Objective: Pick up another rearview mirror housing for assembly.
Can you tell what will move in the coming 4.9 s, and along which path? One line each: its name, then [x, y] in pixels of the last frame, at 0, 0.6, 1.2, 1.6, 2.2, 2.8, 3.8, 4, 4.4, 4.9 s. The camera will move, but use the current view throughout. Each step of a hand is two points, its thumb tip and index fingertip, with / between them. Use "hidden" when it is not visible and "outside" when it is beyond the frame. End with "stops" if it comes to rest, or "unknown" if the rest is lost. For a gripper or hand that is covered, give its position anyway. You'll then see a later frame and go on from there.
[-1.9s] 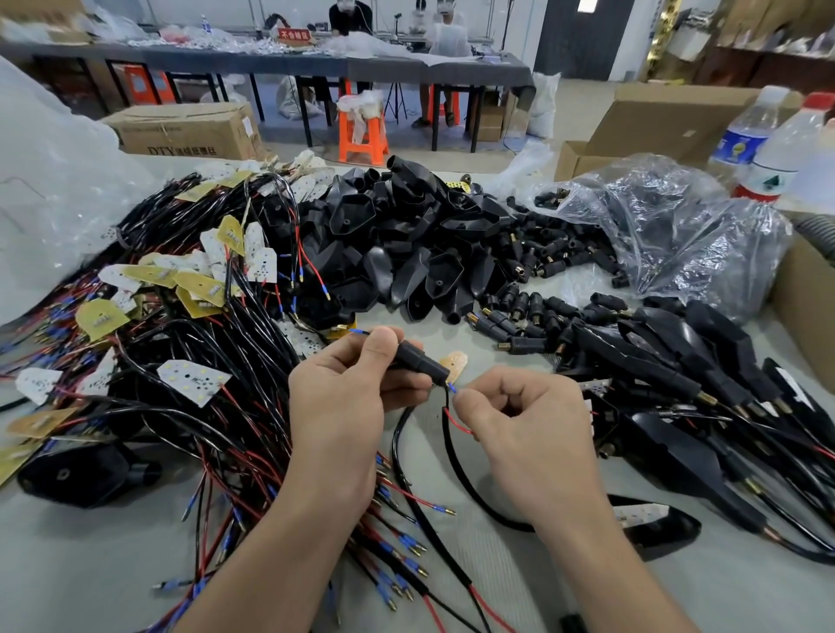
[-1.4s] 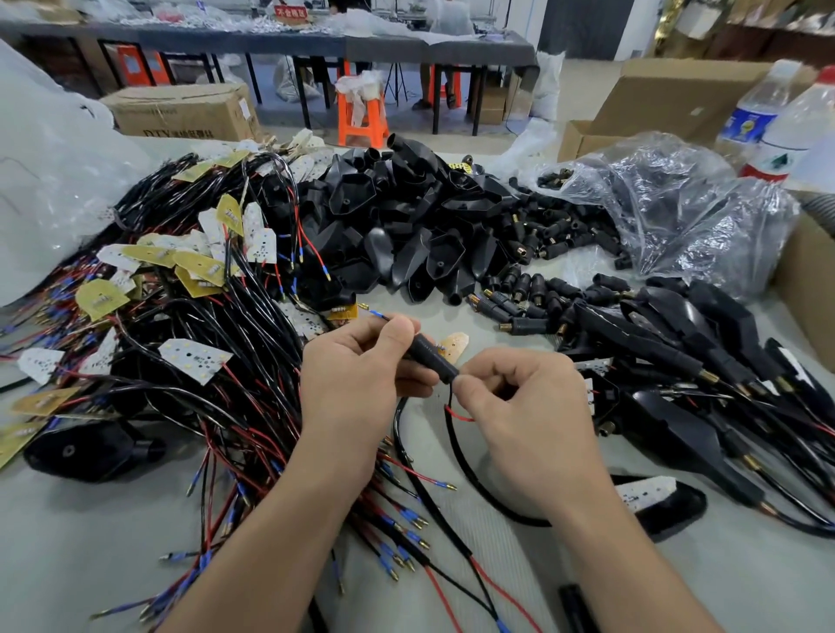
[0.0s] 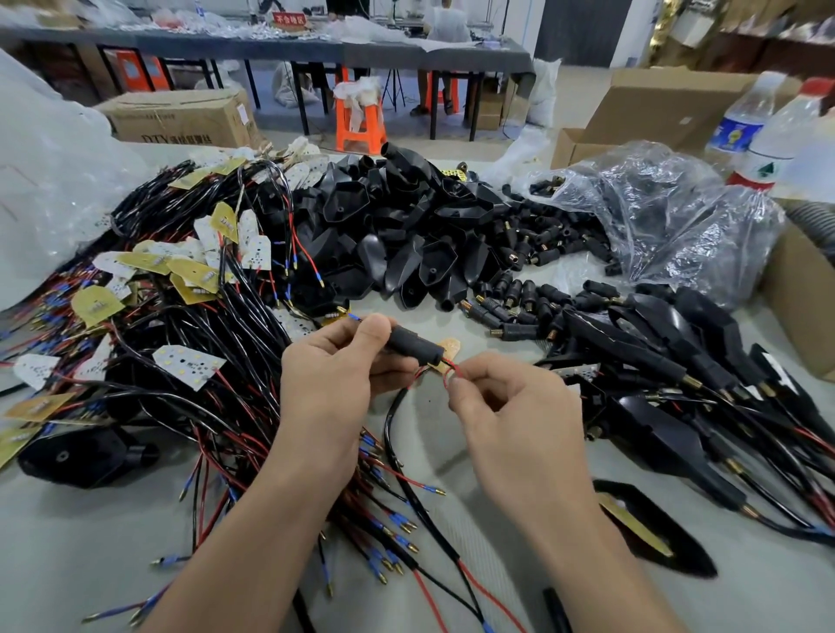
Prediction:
black rubber stem with brass thread: [412, 345] [412, 347] [422, 352] [433, 351] [414, 370] [397, 375] [384, 351] [392, 350] [401, 356] [413, 361]
black plastic mirror housing: [648, 529] [638, 539] [644, 538] [669, 539] [681, 520] [637, 533] [633, 551] [640, 563] [646, 565] [655, 554]
wire harness with LED board: [455, 371] [445, 374] [460, 368] [466, 363] [397, 356] [356, 339] [434, 446] [425, 398] [433, 384] [440, 385]
left hand: [380, 317]/[404, 333] [378, 320]/[401, 337] [389, 328]/[411, 347] [396, 325]/[418, 344] [394, 328]/[412, 354] [315, 283]/[342, 306] [356, 297]/[375, 310] [363, 303]/[385, 313] [385, 313]/[378, 342] [405, 321]/[408, 330]
right hand: [449, 379]/[450, 397] [431, 391]/[444, 391] [475, 368]/[456, 360] [458, 375]/[457, 368] [421, 381]/[417, 389] [403, 402]/[423, 403] [421, 412]/[417, 411] [427, 414]/[416, 398] [449, 396]/[442, 407] [450, 391]/[454, 420]

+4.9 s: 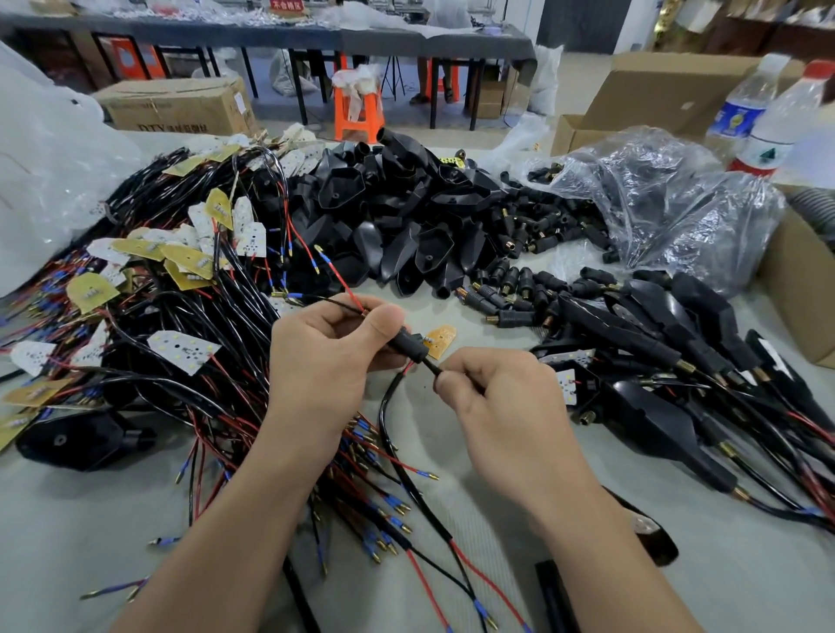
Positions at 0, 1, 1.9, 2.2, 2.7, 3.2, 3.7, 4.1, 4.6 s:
black rubber stem with brass thread: [406, 343] [429, 358] [476, 320] [548, 306] [496, 328] [504, 337] [502, 340] [507, 334] [512, 332]
black plastic mirror housing: [642, 530] [637, 528] [480, 428] [496, 372] [423, 349] [428, 360] [419, 353] [428, 343] [421, 339]
wire harness with LED board: [433, 368] [371, 308] [477, 252] [624, 264] [601, 336] [614, 337] [608, 347] [610, 352] [611, 353]
left hand: [398, 304]/[401, 313] [403, 306]/[440, 313] [380, 276]/[390, 269] [513, 392]/[494, 319] [408, 332]/[412, 326] [416, 342]/[415, 342] [421, 353]/[425, 338] [438, 343]/[436, 335] [430, 348]/[425, 314]
right hand: [444, 375]/[448, 403] [420, 370]/[426, 364] [451, 345]/[455, 366] [509, 308]/[504, 346] [505, 317]/[490, 322] [496, 358]/[494, 324] [496, 355]/[494, 324] [504, 343]/[500, 317] [504, 363]/[521, 320]

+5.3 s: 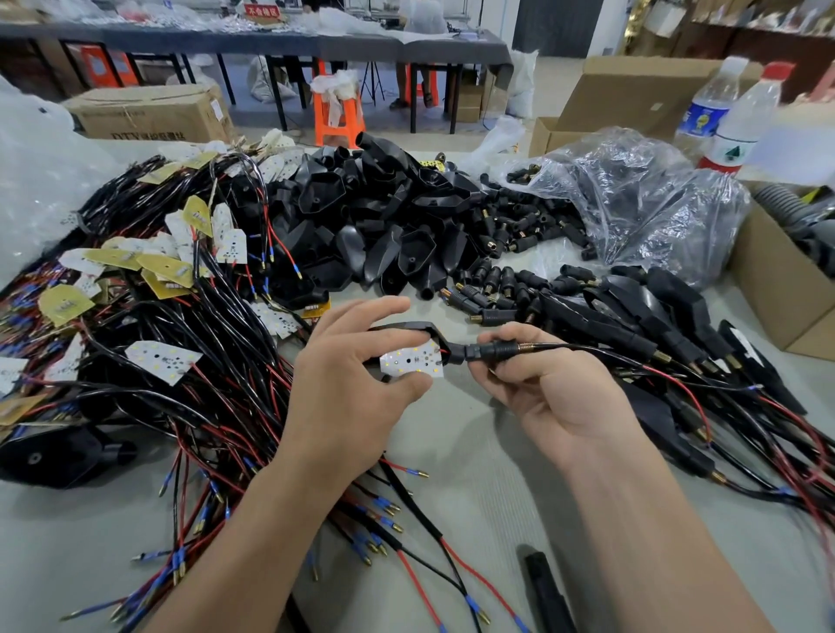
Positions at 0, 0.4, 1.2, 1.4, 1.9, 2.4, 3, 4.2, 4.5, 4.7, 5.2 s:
black rubber stem with brass thread: [496, 351] [492, 347] [509, 348] [506, 352] [513, 341] [506, 342] [498, 341] [445, 348] [495, 303] [597, 275] hidden
black plastic mirror housing: [412, 345] [414, 358] [431, 375] [430, 380] [426, 348] [422, 345] [409, 355] [386, 353] [436, 322] [532, 282] [530, 313]
wire harness with LED board: [590, 350] [599, 342] [606, 335] [607, 334] [610, 343] [601, 334] [598, 348] [557, 342] [602, 294] [705, 287] [689, 352]
left hand: [425, 376]/[428, 332] [435, 389]/[428, 347] [416, 344]/[404, 384] [420, 358]/[415, 387] [415, 335]/[416, 331] [409, 344]/[408, 330] [416, 356]/[423, 330] [389, 341]/[409, 322] [397, 328]/[414, 317] [412, 336]/[433, 328] [388, 338]/[407, 331]
right hand: [488, 381]/[495, 340] [484, 372]/[500, 331] [478, 361]/[497, 338] [477, 370]/[494, 343] [489, 350]/[510, 318] [471, 360]/[488, 328] [469, 344]/[472, 330] [439, 361]/[438, 338] [479, 323]/[484, 293] [580, 284]/[593, 269] [547, 309]/[537, 299]

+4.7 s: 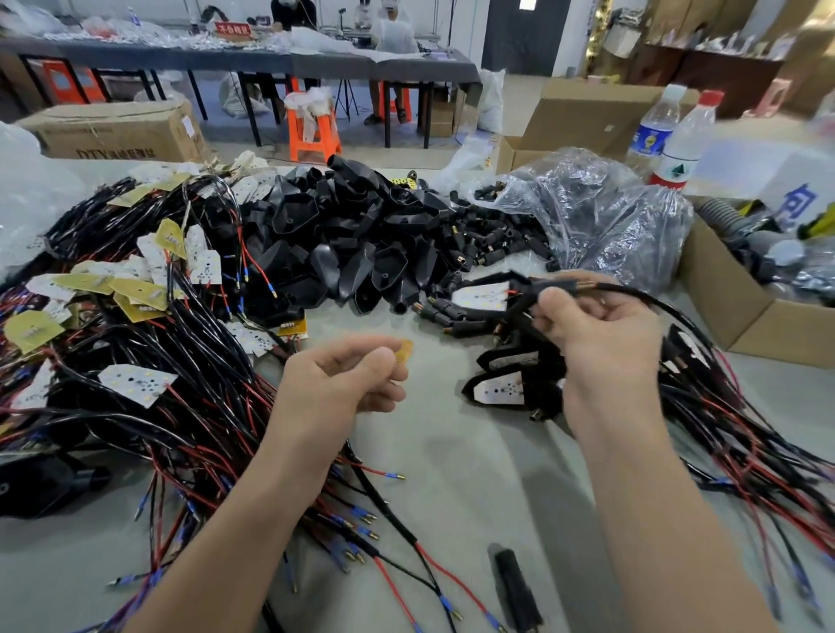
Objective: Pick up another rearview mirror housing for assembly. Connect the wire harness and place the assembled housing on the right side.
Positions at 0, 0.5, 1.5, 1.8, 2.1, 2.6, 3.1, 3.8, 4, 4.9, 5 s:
black plastic mirror housing: [493, 298] [492, 327] [485, 331] stops
wire harness with LED board: [646, 298] [636, 357] hidden hidden hidden hidden hidden hidden hidden hidden hidden
wire harness with LED board: hidden hidden [394, 265] [441, 266] [466, 294] [485, 275] [490, 282] [449, 286] [454, 290] [470, 304] [473, 291]
black plastic mirror housing: [347, 359] [347, 359] [347, 359] [347, 359] [347, 359] [332, 361] [364, 377] [375, 380] [386, 371] [425, 323] [429, 304]
left hand: [384, 351]/[403, 343] [362, 353]/[380, 346] [371, 346]/[391, 274] [398, 363]/[417, 317] [404, 363]/[425, 349] [338, 375]/[331, 340] [364, 401]/[377, 368] [382, 392]/[383, 348] [387, 375]/[400, 335] [402, 377]/[420, 361] [398, 379]/[403, 357]
right hand: [539, 297]/[549, 283] [511, 321]/[501, 312] [356, 406]/[352, 411] [424, 339]/[419, 349] [426, 336]/[426, 347] [446, 328]/[443, 335] [449, 325]/[444, 329] [408, 349]/[413, 357] [420, 346]/[427, 360] [421, 338]/[419, 335] [428, 324]/[424, 322]

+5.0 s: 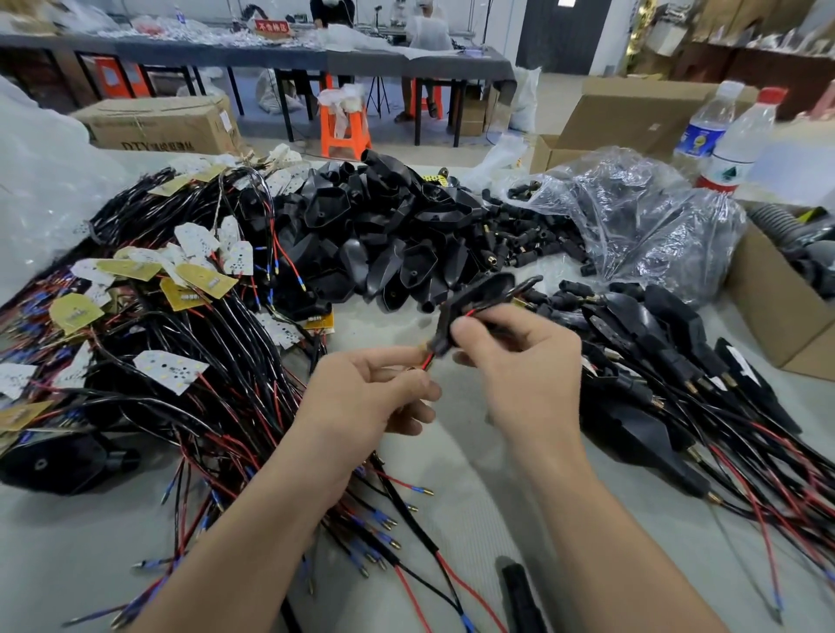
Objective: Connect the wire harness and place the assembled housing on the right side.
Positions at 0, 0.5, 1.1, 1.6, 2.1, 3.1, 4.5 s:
wire harness with LED board: [509, 294] [442, 345] [403, 283] [436, 278] [504, 416] [472, 508] [508, 472]
black plastic mirror housing: [470, 305] [456, 327] [396, 296] [510, 239] [519, 288] [409, 359] [483, 578]
left hand: [425, 380]/[432, 358] [362, 400]/[368, 389] [278, 312]/[269, 297] [317, 348]/[308, 332] [384, 371]/[420, 412] [390, 359]/[399, 321] [416, 344]/[427, 333]
right hand: [460, 325]/[456, 323] [465, 301]/[448, 327] [411, 328]/[391, 277] [524, 228]/[508, 228] [517, 270]/[488, 275] [414, 374]/[438, 340] [443, 343]/[438, 316]

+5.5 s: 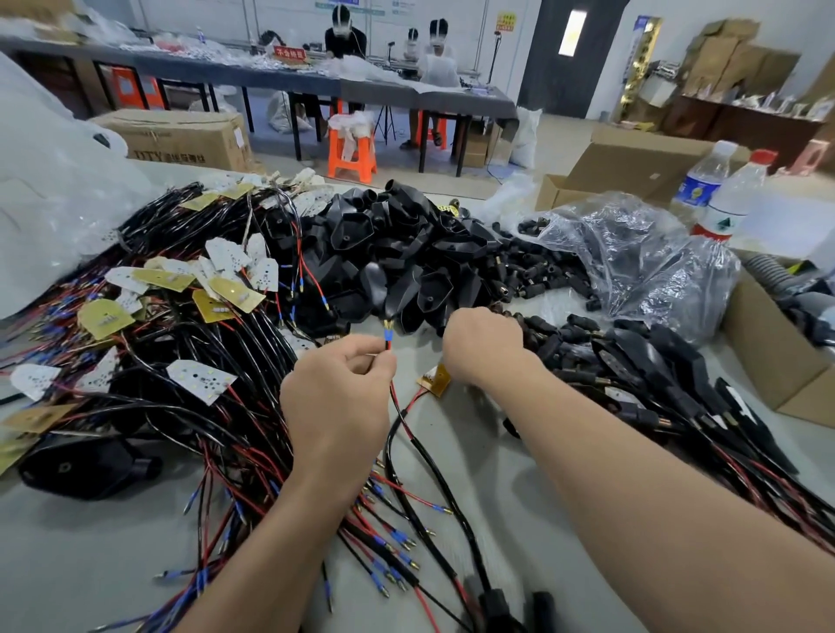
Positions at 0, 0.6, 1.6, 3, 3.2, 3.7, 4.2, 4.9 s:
wire harness with LED board: [446, 493] [465, 517] [440, 535] [443, 506] [444, 507] [441, 507] [421, 508] [497, 517]
black plastic mirror housing: [496, 616] outside outside stops
black rubber stem with brass thread: hidden [463, 352] [466, 367] [468, 374] [473, 365] [468, 380] [481, 387] [518, 385]
left hand: [392, 345]/[390, 334] [412, 357]/[420, 353] [429, 370]/[440, 366] [448, 386]/[450, 387] [452, 392]/[451, 374] [456, 408]/[445, 407] [435, 365]/[447, 355] [442, 408]/[453, 413]
right hand: [462, 343]/[461, 343] [475, 352]/[465, 340] [475, 369]/[468, 353] [469, 369]/[466, 365] [476, 364]/[469, 357] [495, 345]/[462, 374] [500, 349]/[469, 368] [551, 348]/[510, 358]

